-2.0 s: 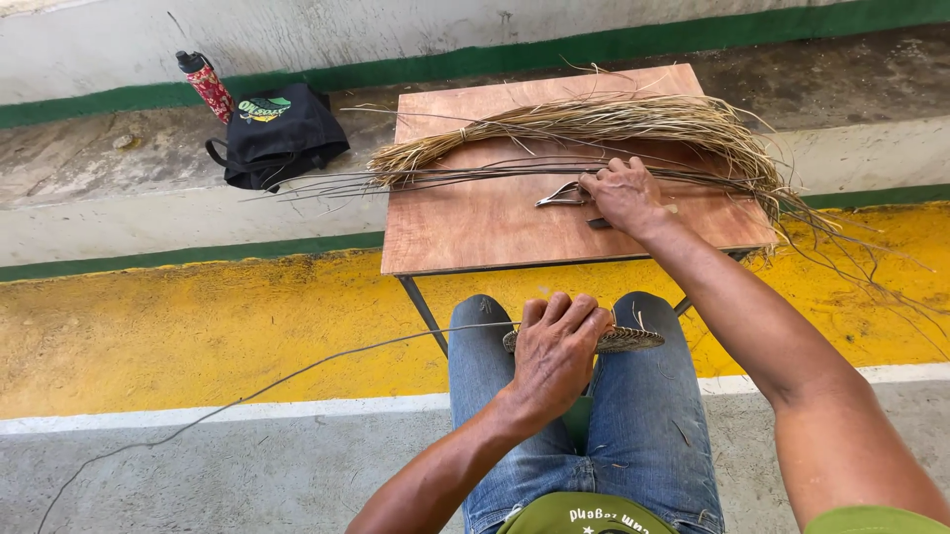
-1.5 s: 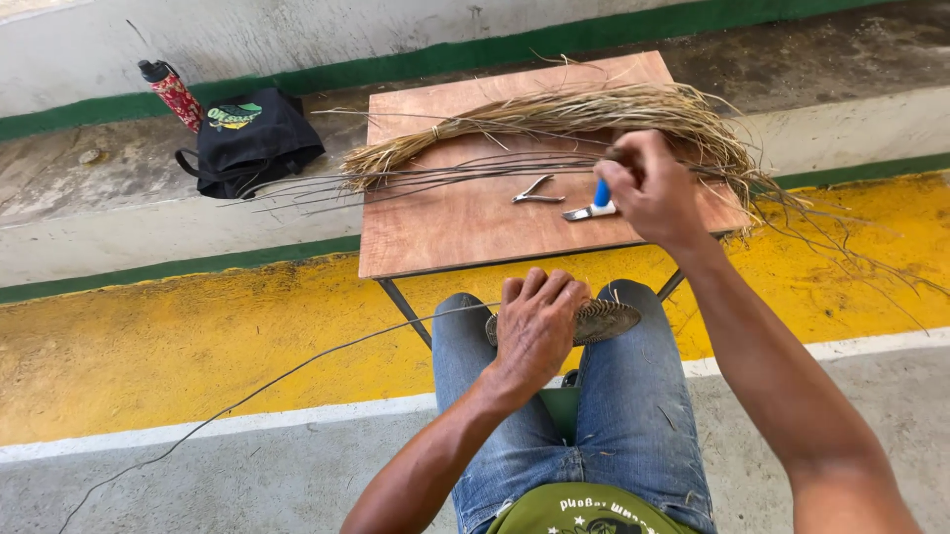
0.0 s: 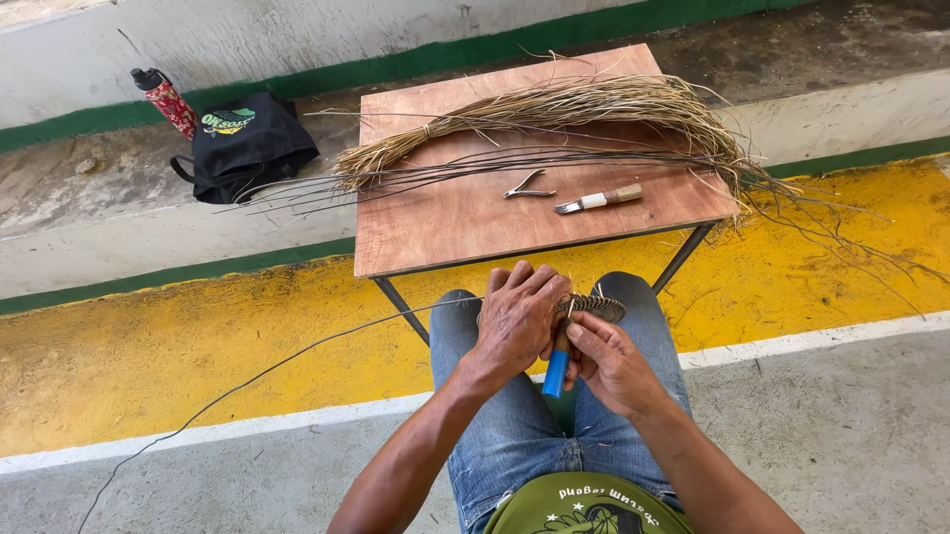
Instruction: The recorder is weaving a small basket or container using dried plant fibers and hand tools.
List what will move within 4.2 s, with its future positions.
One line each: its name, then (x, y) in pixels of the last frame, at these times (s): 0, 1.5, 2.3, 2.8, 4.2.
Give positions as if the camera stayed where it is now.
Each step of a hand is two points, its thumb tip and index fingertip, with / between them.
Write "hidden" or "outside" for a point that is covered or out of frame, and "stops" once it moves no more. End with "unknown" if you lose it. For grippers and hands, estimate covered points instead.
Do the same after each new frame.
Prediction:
round woven basket base: (566, 311) (544, 318) (540, 323) stops
blue-handled awl: (558, 360) (531, 358) (538, 360) (534, 357) (534, 349)
knife with taped wooden handle: (600, 199) (646, 92) (787, 43) hidden (698, 258)
single pale fiber strand: hidden hidden (727, 104) hidden (438, 260)
left hand: (561, 318)/(568, 287) (530, 304)/(530, 294) (537, 302)/(539, 296) (531, 300)/(534, 294) (389, 266)/(399, 265)
right hand: (581, 325)/(562, 326) (648, 100)/(644, 90) (753, 57)/(751, 61) unknown

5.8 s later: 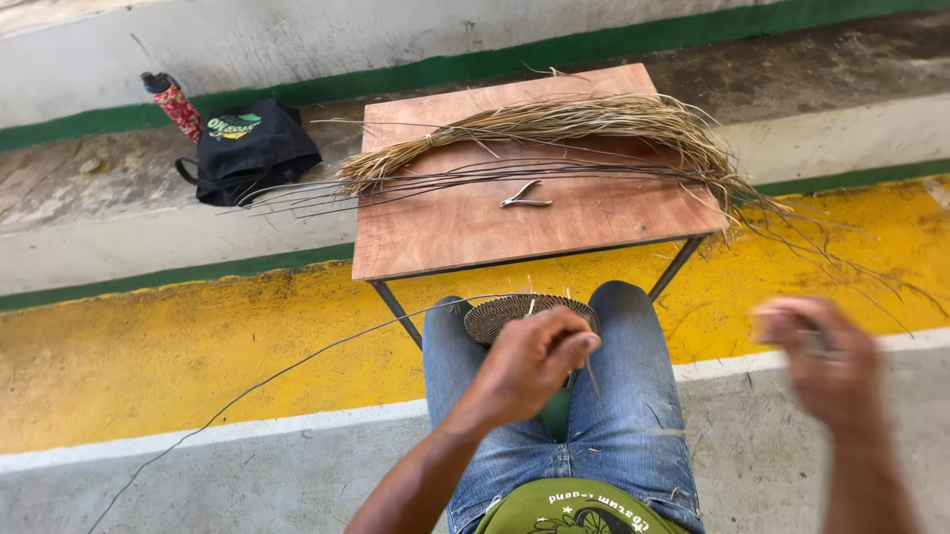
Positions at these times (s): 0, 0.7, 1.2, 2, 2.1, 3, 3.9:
knife with taped wooden handle: (816, 341) (707, 313) (679, 326) (637, 346) (640, 343) (686, 340) hidden
single pale fiber strand: (591, 374) (639, 333) (620, 326) (619, 360) (619, 360) (603, 341) (614, 371)
left hand: (587, 338)/(584, 342) (613, 351)/(611, 349) (596, 343)/(609, 364) (601, 358)/(610, 385) (602, 359)/(610, 386) (575, 353)/(584, 379) (591, 386)/(593, 399)
right hand: (779, 322)/(772, 316) (659, 304)/(657, 310) (664, 330)/(642, 338) (640, 359)/(639, 335) (643, 357)/(643, 334) (681, 331)/(671, 307) (691, 338)/(676, 331)

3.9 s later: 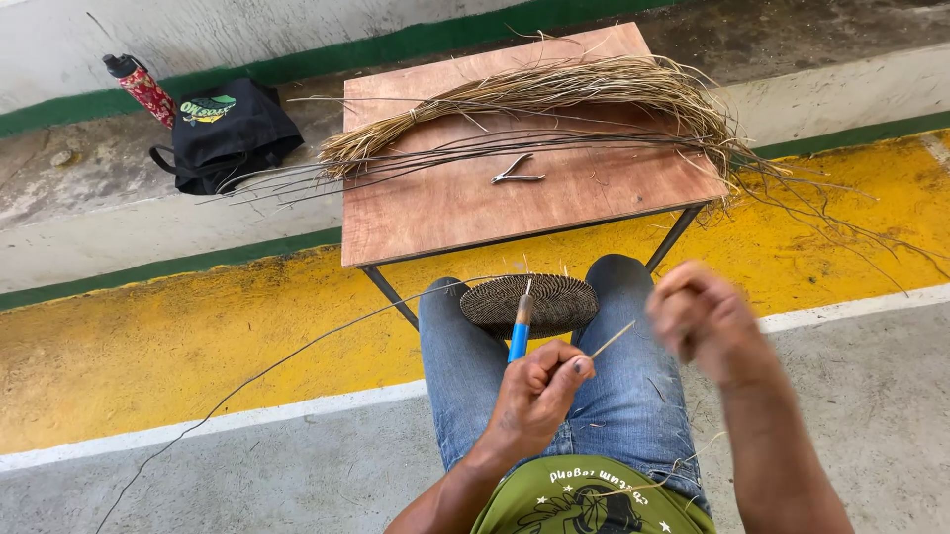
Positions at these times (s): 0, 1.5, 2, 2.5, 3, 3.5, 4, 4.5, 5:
knife with taped wooden handle: hidden (626, 331) (637, 335) (616, 345) (594, 355) (652, 193) (573, 168) (592, 169) (592, 169)
single pale fiber strand: (606, 344) (607, 354) (612, 357) (601, 339) (609, 336) (574, 319) (559, 333) (570, 349) (683, 346)
left hand: (582, 361)/(585, 373) (590, 362)/(597, 386) (591, 366)/(596, 391) (578, 360)/(582, 380) (588, 364)/(582, 371) (534, 374)/(537, 392) (530, 372)/(533, 390) (552, 360)/(543, 365) (527, 277)/(524, 270)
right hand: (683, 305)/(667, 299) (638, 336)/(630, 322) (649, 338)/(642, 325) (674, 335)/(659, 313) (608, 363)/(593, 353) (633, 196)/(636, 182) (564, 178)/(568, 161) (597, 357)/(591, 339) (572, 318)/(565, 318)

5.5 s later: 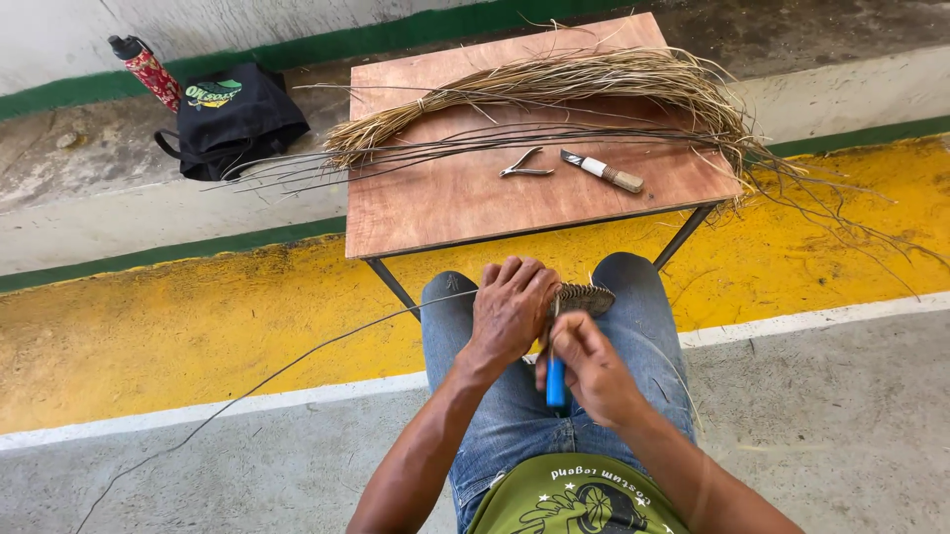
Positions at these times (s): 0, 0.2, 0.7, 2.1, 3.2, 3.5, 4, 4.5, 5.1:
blue-handled awl: (557, 371) (605, 372) (643, 319) (646, 334) (823, 389) (921, 419) (698, 335) (648, 280) (635, 279)
single pale fiber strand: (675, 374) (688, 371) (724, 363) (728, 358) (686, 391) (759, 365) (615, 326) (703, 200) (709, 199)
left hand: (558, 291)/(554, 278) (563, 290)/(560, 282) (581, 313)/(580, 295) (575, 308)/(581, 288) (571, 270)/(569, 263) (576, 268)/(570, 260) (578, 280)/(572, 271) (560, 296)/(575, 273) (551, 300)/(571, 269)
right hand: (562, 342)/(553, 342) (604, 347)/(594, 344) (611, 280)/(609, 271) (608, 281)/(598, 282) (599, 296)/(593, 283) (747, 351)/(741, 347) (680, 292)/(672, 266) (604, 264)/(605, 253) (596, 262)/(593, 253)

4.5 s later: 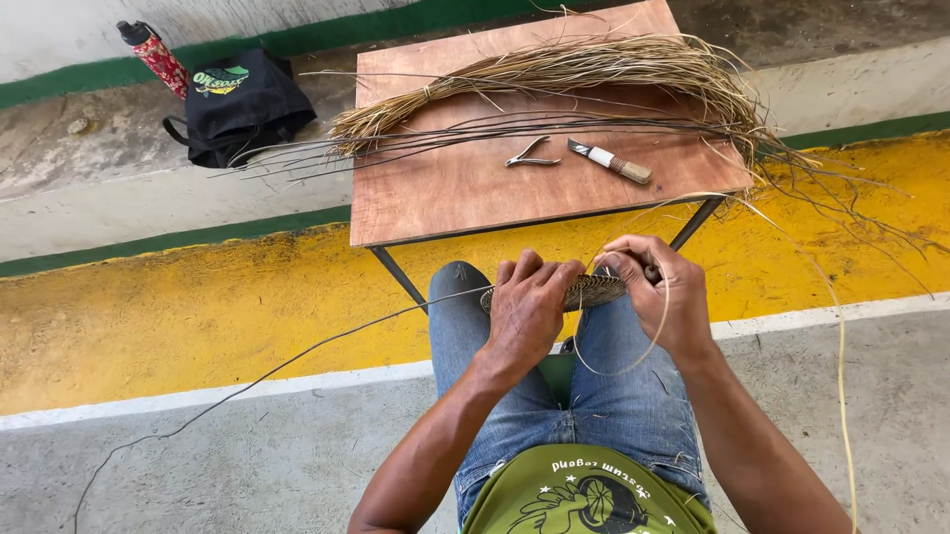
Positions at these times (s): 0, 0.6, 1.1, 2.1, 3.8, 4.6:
blue-handled awl: (653, 276) (641, 274) (630, 271) (619, 271) hidden (890, 414)
single pale fiber strand: (712, 194) (719, 194) (711, 193) (715, 213) (593, 241) (675, 415)
right hand: (609, 259)/(610, 248) (601, 257)/(598, 247) (593, 260)/(590, 256) (582, 277)/(580, 277) (605, 304)/(594, 299) outside/(880, 293)

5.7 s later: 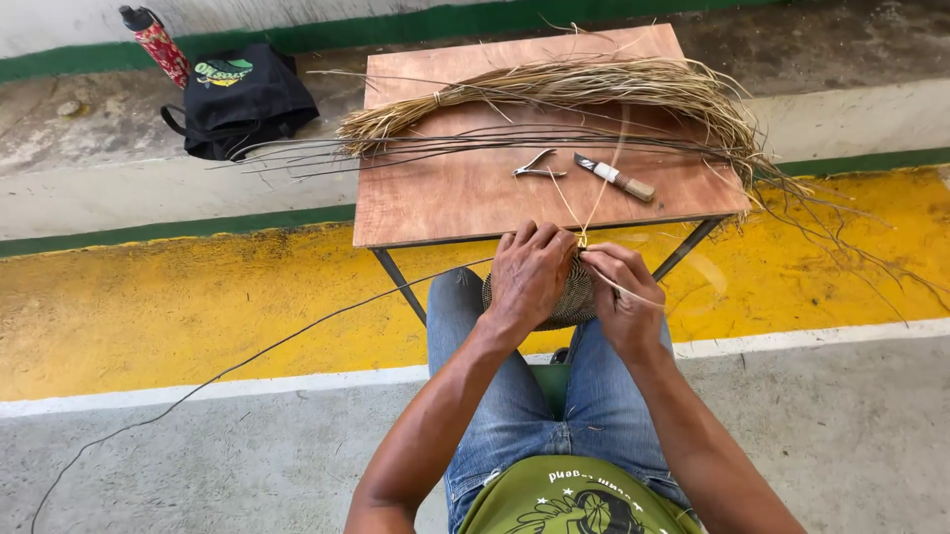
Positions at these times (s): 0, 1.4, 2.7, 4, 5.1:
blue-handled awl: hidden (677, 332) hidden (637, 308) (623, 259)
single pale fiber strand: (616, 285) (618, 302) (566, 304) (659, 257) (667, 261)
left hand: (575, 256)/(572, 245) (572, 262)/(574, 250) (563, 257)/(568, 243) (560, 281)/(571, 254) (562, 281)/(572, 259)
right hand: (589, 271)/(592, 252) (643, 311)/(653, 301) (588, 359)/(585, 355) (591, 243)/(591, 240) (585, 255)/(584, 255)

